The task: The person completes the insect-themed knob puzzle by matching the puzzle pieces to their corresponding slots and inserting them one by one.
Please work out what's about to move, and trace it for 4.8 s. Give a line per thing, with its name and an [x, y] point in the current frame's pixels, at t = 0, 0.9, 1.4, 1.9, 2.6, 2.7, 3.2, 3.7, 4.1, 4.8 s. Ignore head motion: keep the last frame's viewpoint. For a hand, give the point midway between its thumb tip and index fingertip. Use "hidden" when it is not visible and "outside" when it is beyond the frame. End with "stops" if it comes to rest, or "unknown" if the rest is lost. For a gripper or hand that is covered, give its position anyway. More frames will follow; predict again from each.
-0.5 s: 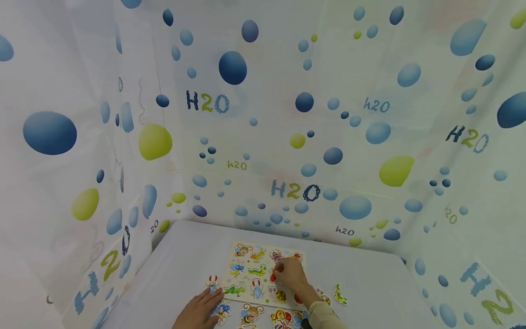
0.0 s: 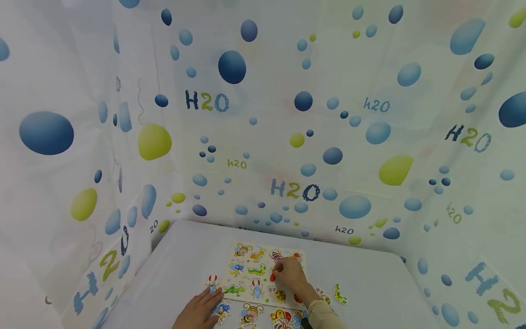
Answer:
right hand: [269, 272] [273, 271] [291, 272] [313, 277] [333, 288] stops

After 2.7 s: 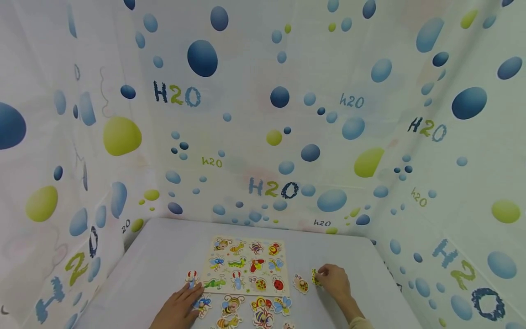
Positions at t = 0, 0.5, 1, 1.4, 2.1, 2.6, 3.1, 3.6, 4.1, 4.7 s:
green caterpillar puzzle piece: [316, 278] [316, 277] [315, 275] [315, 275] [314, 272] [309, 269] [301, 266] [297, 266] [290, 264] [283, 264]
right hand: [312, 274] [312, 277] [310, 277] [310, 276] [310, 274] [306, 271] [298, 269] [294, 267] [287, 264] [280, 265]

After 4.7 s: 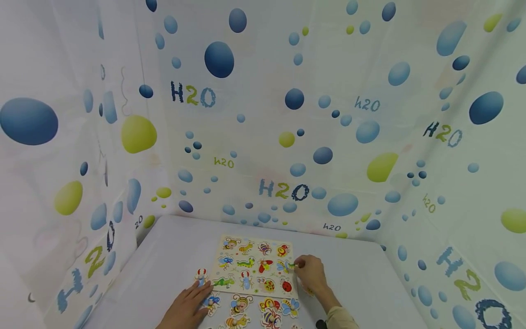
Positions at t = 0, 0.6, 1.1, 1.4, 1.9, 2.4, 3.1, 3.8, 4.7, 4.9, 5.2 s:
green caterpillar puzzle piece: [292, 266] [286, 265] [282, 265] [278, 265] [271, 264] [262, 262] [248, 262] [242, 264] stops
right hand: [289, 266] [282, 265] [277, 265] [274, 264] [267, 263] [258, 261] [245, 261] [240, 263] stops

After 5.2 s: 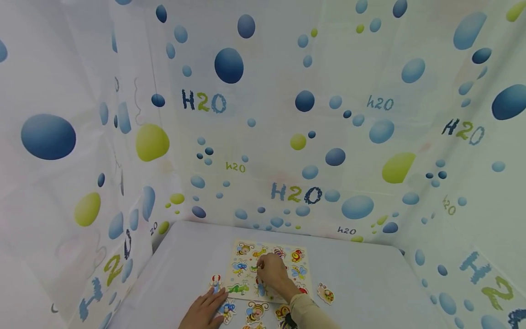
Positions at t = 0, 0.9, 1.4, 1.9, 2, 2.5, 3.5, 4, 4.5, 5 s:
right hand: [252, 268] [252, 268] [252, 268] [254, 269] [254, 270] [256, 269] [271, 269] [281, 270] [297, 274] [311, 282]

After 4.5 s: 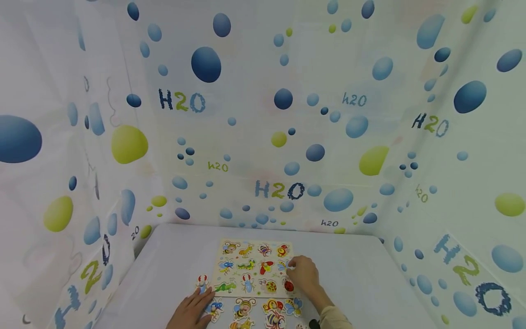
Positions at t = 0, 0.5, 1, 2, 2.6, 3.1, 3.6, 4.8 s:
yellow spotted beetle puzzle piece: [310, 284] [310, 284] [310, 284] [307, 283] [304, 282] [300, 280] [298, 279] [287, 282]
right hand: [282, 268] [296, 275] [303, 281] [306, 284] [301, 282] [297, 280] [295, 279] [283, 281]

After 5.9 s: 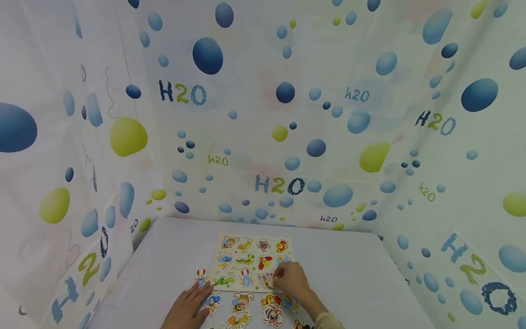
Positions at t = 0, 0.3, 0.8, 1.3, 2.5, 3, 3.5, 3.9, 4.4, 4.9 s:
right hand: [268, 280] [264, 281] [260, 281] [258, 281] [261, 282] [271, 286] [285, 298] [287, 301] [288, 303] [287, 298]

